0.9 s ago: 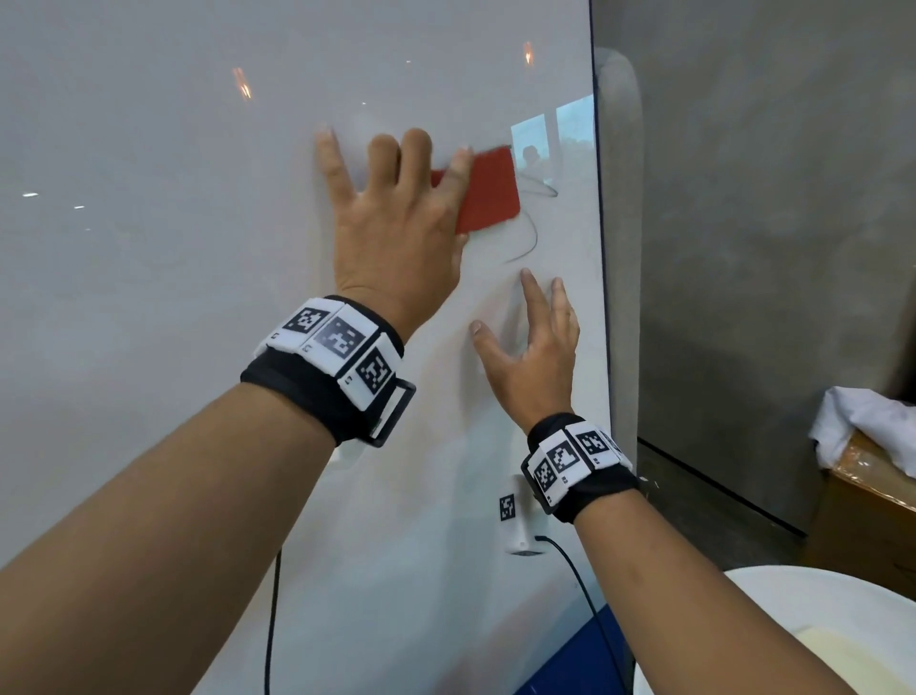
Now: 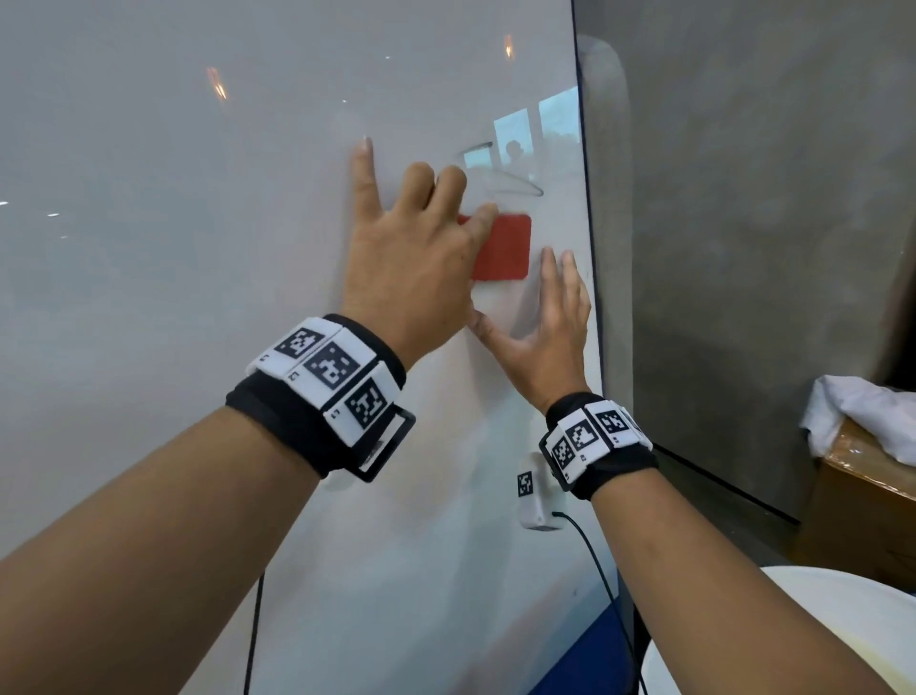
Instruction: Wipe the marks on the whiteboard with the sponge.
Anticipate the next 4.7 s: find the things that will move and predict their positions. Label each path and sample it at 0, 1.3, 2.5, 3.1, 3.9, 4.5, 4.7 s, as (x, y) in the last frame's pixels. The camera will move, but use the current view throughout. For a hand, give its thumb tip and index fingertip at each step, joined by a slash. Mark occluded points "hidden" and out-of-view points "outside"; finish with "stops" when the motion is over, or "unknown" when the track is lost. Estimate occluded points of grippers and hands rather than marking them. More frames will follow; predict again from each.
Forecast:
red rectangular sponge: (465, 246) (474, 181) (517, 236) (529, 210) (498, 193) (397, 280) (349, 363)
left hand: (460, 278)/(470, 203) (463, 219)/(473, 144) (499, 249)/(515, 213) (475, 291)/(412, 137) (459, 302)/(391, 164) (382, 337)/(361, 195) (333, 403)/(324, 306)
right hand: (471, 309)/(549, 249) (478, 299)/(553, 240) (492, 307)/(581, 255) (503, 247)/(549, 203) (473, 237)/(515, 188) (402, 339)/(434, 259) (361, 411)/(367, 323)

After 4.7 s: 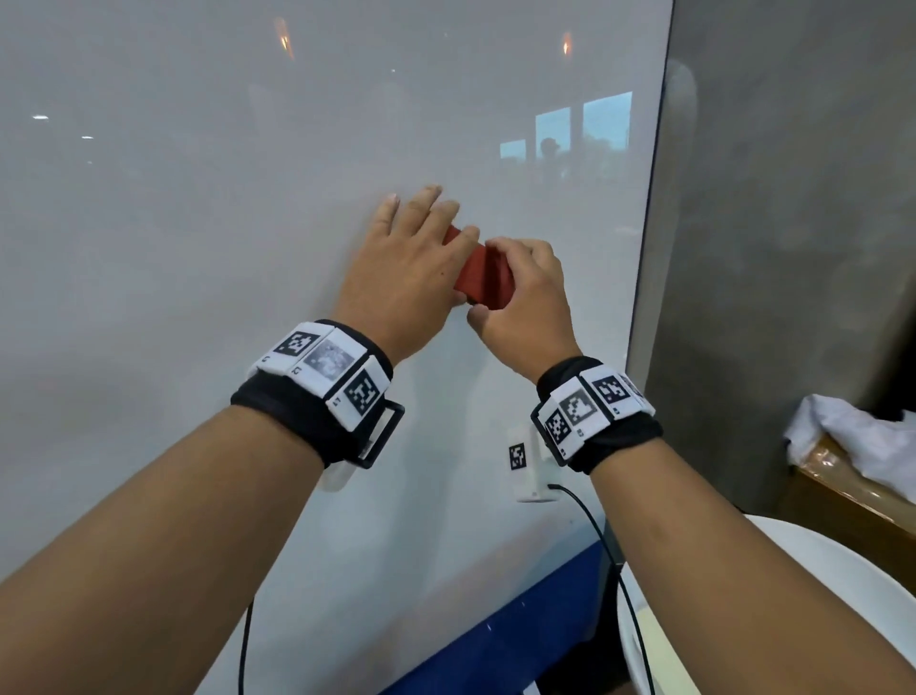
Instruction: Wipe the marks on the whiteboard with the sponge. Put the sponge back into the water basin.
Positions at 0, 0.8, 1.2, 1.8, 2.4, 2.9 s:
red rectangular sponge: (474, 269) (525, 516) (650, 627) outside outside outside
left hand: (460, 295)/(466, 225) (505, 542)/(508, 481) (642, 665)/(626, 608) outside outside outside
right hand: (474, 306)/(489, 244) (541, 544)/(526, 481) (677, 649)/(644, 597) outside outside/(812, 692) outside/(829, 687)

